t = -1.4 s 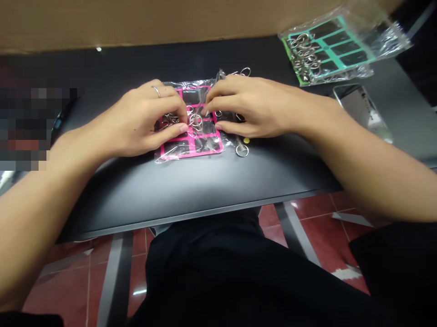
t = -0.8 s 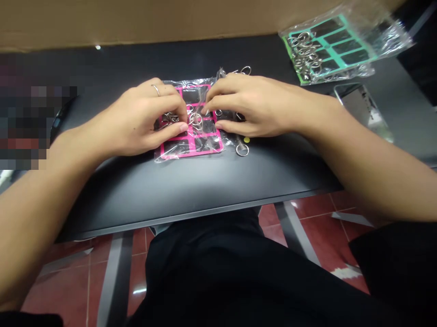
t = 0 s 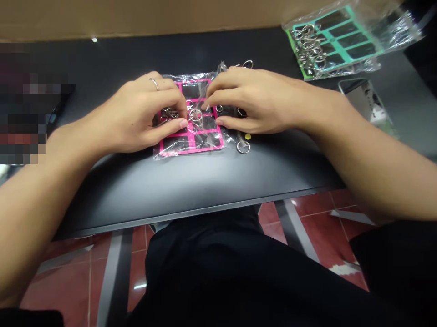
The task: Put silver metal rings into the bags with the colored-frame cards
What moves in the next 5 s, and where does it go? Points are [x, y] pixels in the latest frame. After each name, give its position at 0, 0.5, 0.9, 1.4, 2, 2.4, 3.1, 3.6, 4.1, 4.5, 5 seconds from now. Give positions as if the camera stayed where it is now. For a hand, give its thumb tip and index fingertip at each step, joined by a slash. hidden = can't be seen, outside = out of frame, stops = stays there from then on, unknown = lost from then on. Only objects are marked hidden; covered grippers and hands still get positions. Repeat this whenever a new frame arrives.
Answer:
clear bag with pink-frame card: [193, 115] [193, 116] [192, 115] [187, 118] [186, 116] [187, 115] [181, 113] [181, 113] [182, 116] [184, 118] [186, 119]
silver metal ring: [243, 146] [243, 146] [243, 146] [243, 146] [243, 146] [243, 146] [236, 138] [232, 132] [199, 121] hidden hidden
left hand: [188, 127]/[189, 124] [189, 128]/[185, 120] [188, 126]/[186, 123] [179, 123]/[182, 124] [175, 117]/[179, 116] [174, 117]/[176, 116] [173, 114]/[173, 115] [171, 115]/[172, 115] [173, 114]/[175, 113] stops
right hand: [219, 126]/[203, 114] [217, 126]/[204, 121] [217, 125]/[202, 116] [217, 125]/[200, 115] [216, 125]/[194, 117] [226, 117]/[247, 120] [226, 147]/[224, 132] [234, 139]/[228, 135] [215, 128]/[202, 115] [222, 112]/[206, 102] [237, 116]/[222, 115]

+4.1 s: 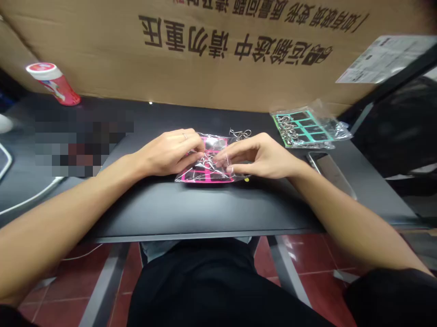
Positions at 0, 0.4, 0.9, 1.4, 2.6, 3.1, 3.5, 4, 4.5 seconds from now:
silver twisted wire loop piece: hidden hidden hidden hidden hidden [248, 141] [245, 146] [241, 148] [240, 146]
right hand: [229, 171]/[220, 161] [232, 160]/[221, 151] [242, 164]/[232, 161] [248, 162]/[241, 163] [231, 160]/[222, 155] [242, 151]/[242, 141] [250, 150]/[248, 153] [243, 151]/[247, 149] [246, 146]/[246, 149]

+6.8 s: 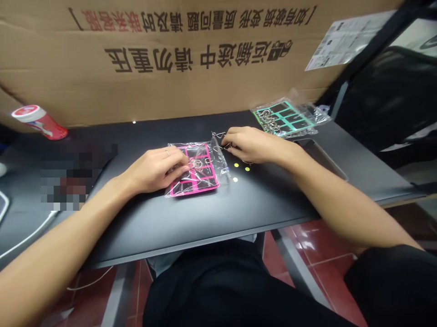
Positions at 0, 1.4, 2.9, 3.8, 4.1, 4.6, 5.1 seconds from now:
silver twisted wire loop piece: [225, 147] [223, 150] [222, 155] stops
right hand: [229, 150]/[225, 150] [229, 151]/[231, 153] [223, 159]/[225, 158] [222, 162]/[223, 159] stops

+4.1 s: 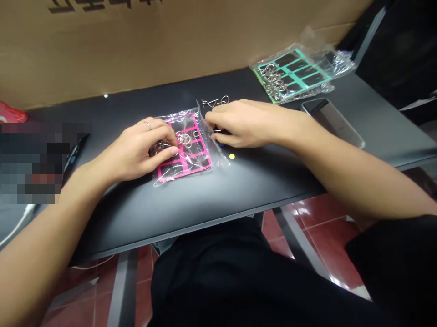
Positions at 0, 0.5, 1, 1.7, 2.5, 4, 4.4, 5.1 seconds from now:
silver twisted wire loop piece: [214, 132] [213, 132] [215, 132] [215, 132] [212, 130] [209, 123] stops
left hand: [175, 153]/[176, 149] [177, 152]/[176, 148] [177, 152]/[176, 148] [177, 149]/[175, 146] [170, 151]/[173, 151] [158, 128]/[153, 118] [178, 157]/[175, 134] [171, 149]/[171, 150]
right hand: [213, 140]/[214, 135] [214, 139]/[212, 134] [214, 137]/[213, 134] [212, 140]/[213, 136] [217, 130]/[216, 133] [207, 103]/[199, 108] [224, 127]/[219, 124] [246, 142]/[244, 132]

